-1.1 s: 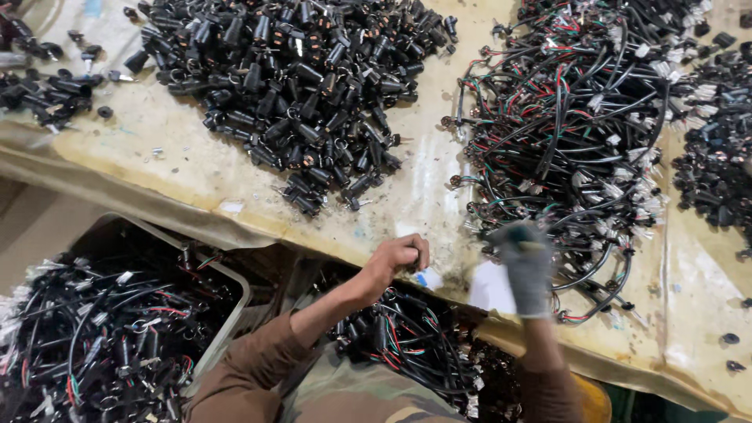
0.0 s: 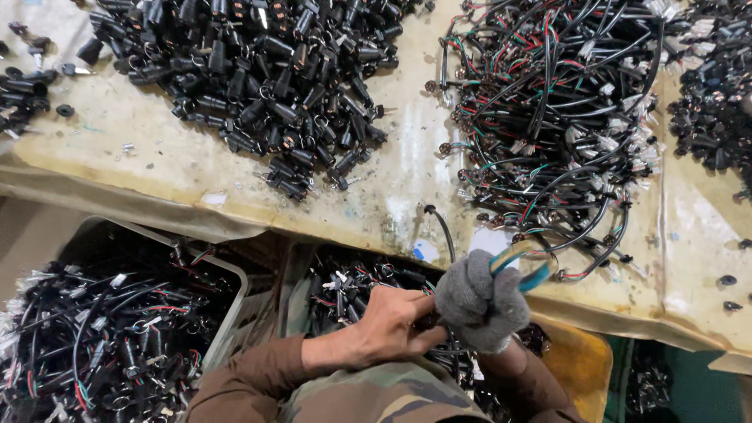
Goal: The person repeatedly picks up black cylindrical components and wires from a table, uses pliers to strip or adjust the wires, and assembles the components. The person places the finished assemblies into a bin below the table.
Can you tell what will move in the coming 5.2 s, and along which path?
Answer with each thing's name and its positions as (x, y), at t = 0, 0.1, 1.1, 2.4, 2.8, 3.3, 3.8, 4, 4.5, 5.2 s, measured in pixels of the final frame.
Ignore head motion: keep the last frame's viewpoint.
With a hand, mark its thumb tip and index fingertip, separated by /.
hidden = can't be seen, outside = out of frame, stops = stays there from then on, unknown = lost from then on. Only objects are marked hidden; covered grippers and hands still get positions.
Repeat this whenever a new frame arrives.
pliers with blue and yellow handles: (515, 269) (504, 277) (419, 235) (449, 305) (481, 298) (504, 322) (464, 215) (483, 209) (461, 215) (658, 181)
black cable with colored wires: (448, 239) (448, 237) (435, 315) hidden hidden hidden hidden hidden hidden hidden
black cylindrical key switch: hidden hidden hidden (411, 310) (416, 303) (427, 335) hidden hidden hidden hidden
black cable with colored wires: hidden hidden (465, 201) (414, 241) (427, 238) (447, 255) (439, 342) hidden hidden hidden
black cylindrical key switch: hidden hidden hidden (379, 141) (379, 141) (379, 141) (379, 141) (379, 141) (388, 152) (381, 255)
left hand: (438, 333)/(436, 310) (439, 330)/(433, 311) (384, 176)/(397, 153) (425, 334)/(431, 308) (428, 316)/(421, 299) (443, 348)/(439, 325) (390, 354)/(431, 337) (415, 240)/(420, 214) (395, 164)/(387, 143) (379, 245)/(391, 253)
right hand: (524, 279)/(486, 296) (499, 280)/(471, 295) (414, 238)/(426, 224) (436, 316)/(428, 289) (452, 293)/(457, 286) (486, 323)/(472, 326) (474, 228)/(475, 208) (474, 213)/(483, 199) (474, 232)/(473, 206) (607, 160)/(589, 163)

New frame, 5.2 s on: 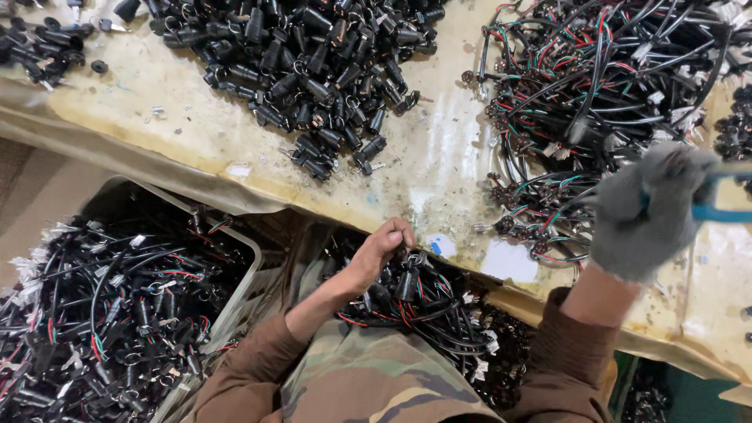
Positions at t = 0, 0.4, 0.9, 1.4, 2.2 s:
pliers with blue and yellow handles: (709, 194) (444, 217) (466, 230) (458, 271) (547, 295)
black cylindrical key switch: (401, 244) (401, 243) (419, 261) (428, 271) (445, 303)
black cable with colored wires: hidden (501, 185) (487, 205) (468, 217) (469, 256)
left hand: (396, 233)/(406, 241) (414, 262)/(413, 242) (433, 280)/(436, 261) (432, 286)/(420, 272) (435, 332)/(443, 316)
right hand: (653, 166)/(632, 168) (444, 229)/(445, 208) (448, 241)/(452, 230) (437, 267)/(446, 260) (518, 286)/(511, 287)

